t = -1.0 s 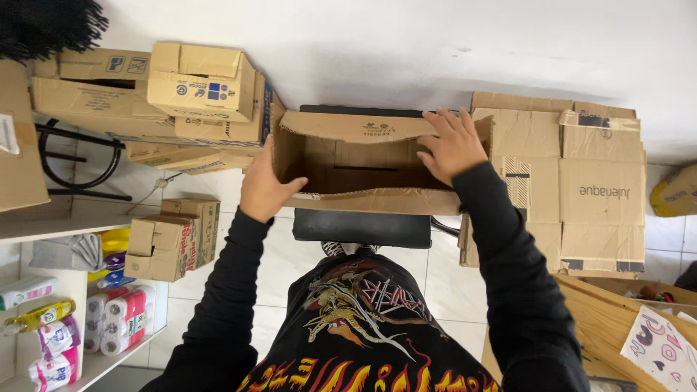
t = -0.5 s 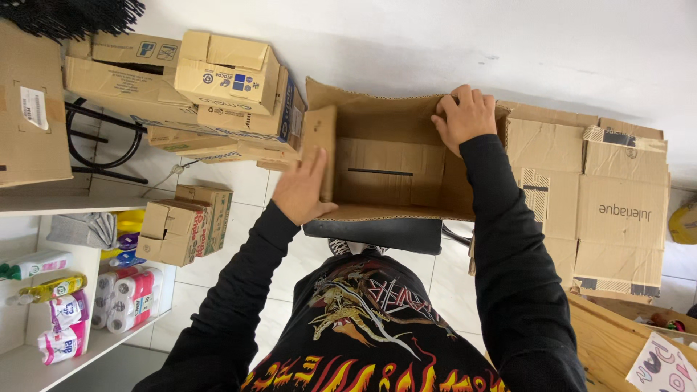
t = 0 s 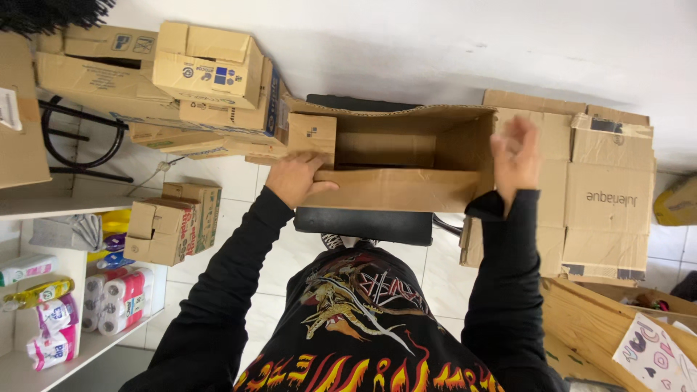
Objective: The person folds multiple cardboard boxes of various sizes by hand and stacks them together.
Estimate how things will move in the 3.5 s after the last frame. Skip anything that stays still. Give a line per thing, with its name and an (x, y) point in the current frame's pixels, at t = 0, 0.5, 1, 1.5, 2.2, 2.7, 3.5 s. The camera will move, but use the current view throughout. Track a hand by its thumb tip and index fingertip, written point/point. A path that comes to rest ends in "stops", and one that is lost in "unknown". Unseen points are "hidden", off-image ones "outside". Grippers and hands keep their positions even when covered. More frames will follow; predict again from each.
long brown cardboard box: (390, 159) (381, 159) (380, 152) (381, 156) (382, 157) (380, 157) (359, 177)
left hand: (335, 189)/(326, 164) (353, 158)/(326, 124) (339, 132)/(298, 110) (307, 131)/(293, 114) (305, 124)/(292, 116) (333, 149)/(311, 124) (284, 216)/(257, 197)
right hand: (488, 138)/(506, 119) (448, 150)/(483, 116) (378, 150)/(376, 132) (384, 156)/(380, 134) (326, 159)/(324, 140) (411, 153)/(417, 138) (447, 190)/(460, 167)

